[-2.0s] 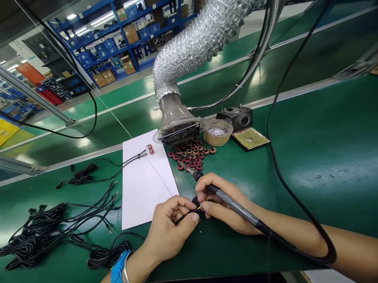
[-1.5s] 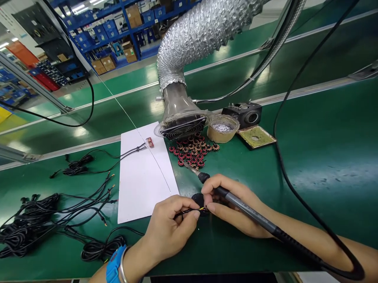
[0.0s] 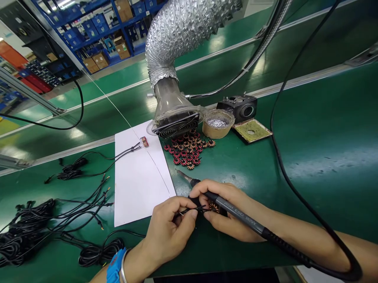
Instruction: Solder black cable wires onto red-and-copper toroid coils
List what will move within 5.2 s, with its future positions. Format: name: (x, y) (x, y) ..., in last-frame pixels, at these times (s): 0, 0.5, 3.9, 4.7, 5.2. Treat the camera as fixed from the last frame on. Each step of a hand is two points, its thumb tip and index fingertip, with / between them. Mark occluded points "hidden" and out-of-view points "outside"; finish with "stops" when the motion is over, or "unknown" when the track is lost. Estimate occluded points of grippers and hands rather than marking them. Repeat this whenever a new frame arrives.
soldering iron with gray handle: (227, 206) (226, 209) hidden (201, 188) (146, 162)
bundled black cable: (100, 253) (100, 254) hidden (61, 231) (68, 172)
thin silver solder wire: (142, 141) (142, 141) hidden (69, 150) (70, 128)

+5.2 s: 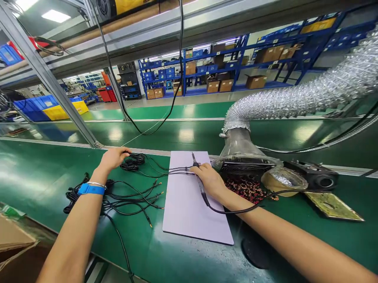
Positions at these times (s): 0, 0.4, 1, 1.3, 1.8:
soldering iron with gray handle: (200, 181) (202, 181) (338, 235) (303, 206) (304, 259)
thin silver solder wire: (148, 130) (147, 128) (211, 206) (207, 134) (200, 173)
left hand: (129, 154)/(130, 153) (131, 164)/(131, 156) (226, 272)/outside outside (258, 256)/(251, 234)
right hand: (201, 172)/(191, 172) (201, 173)/(192, 172) (307, 217)/(298, 210) (287, 201)/(289, 199) (281, 242)/(284, 240)

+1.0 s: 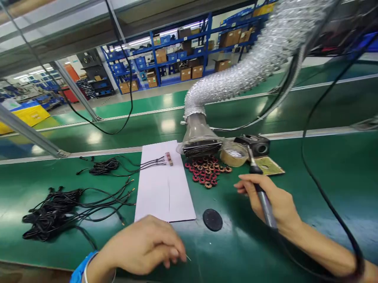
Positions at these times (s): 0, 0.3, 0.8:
soldering iron with gray handle: (261, 193) (246, 174) (240, 218)
thin silver solder wire: (169, 195) (161, 128) (164, 166)
left hand: (178, 250)/(187, 265) (236, 253)/(246, 265) (211, 226)/(208, 208)
right hand: (243, 184)/(238, 179) (235, 173)/(237, 171) (227, 209)/(228, 207)

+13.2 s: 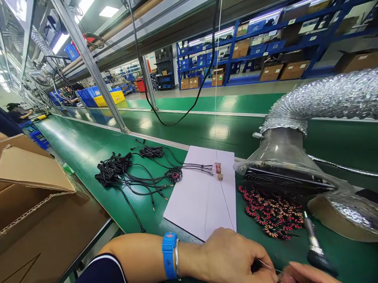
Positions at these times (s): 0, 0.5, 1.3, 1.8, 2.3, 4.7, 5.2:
red-and-copper toroid coil: hidden hidden (289, 273) (295, 275) (291, 274) (277, 282) (283, 282)
bundled black cable: hidden hidden hidden hidden hidden (134, 216) (151, 219)
thin silver solder wire: (222, 189) (220, 189) (217, 174) (221, 188) (232, 185) (208, 197) hidden
left hand: (270, 282)/(271, 277) (266, 274)/(268, 271) (259, 254)/(255, 266) (272, 279)/(268, 275) (259, 272)/outside (223, 269)/(227, 270) (283, 255)/(272, 270)

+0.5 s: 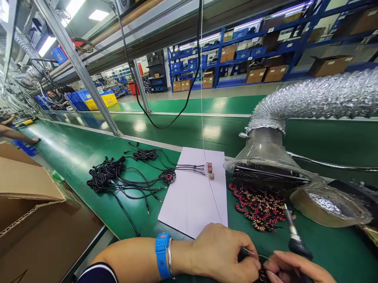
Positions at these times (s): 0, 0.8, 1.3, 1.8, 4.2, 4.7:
red-and-copper toroid coil: hidden (275, 264) (279, 265) (276, 264) (264, 275) (269, 273)
bundled black cable: hidden hidden hidden hidden (127, 222) (144, 224)
thin silver solder wire: (211, 189) (208, 174) (212, 187) (222, 185) (199, 198) hidden
left hand: (256, 267)/(258, 265) (249, 249)/(246, 261) (261, 272)/(257, 269) (249, 266)/(256, 278) (215, 267)/(220, 268) (268, 247)/(259, 263)

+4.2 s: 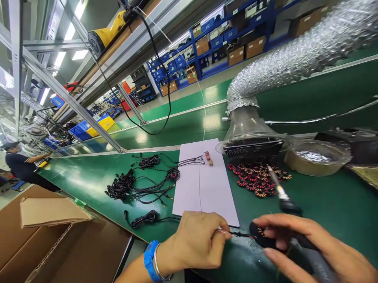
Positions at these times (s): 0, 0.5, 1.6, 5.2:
soldering iron with gray handle: (304, 234) (311, 228) (304, 225) (299, 226)
bundled black cable: (145, 219) (158, 217) (169, 209) (172, 207)
thin silver solder wire: (200, 185) hidden (204, 162) (209, 162)
left hand: (224, 237)/(229, 237) (260, 207)/(260, 223) (258, 212)/(258, 224) (253, 208)/(249, 215)
right hand: (266, 247)/(265, 221) (273, 210)/(272, 202) (271, 215)/(269, 203) (259, 212)/(264, 210)

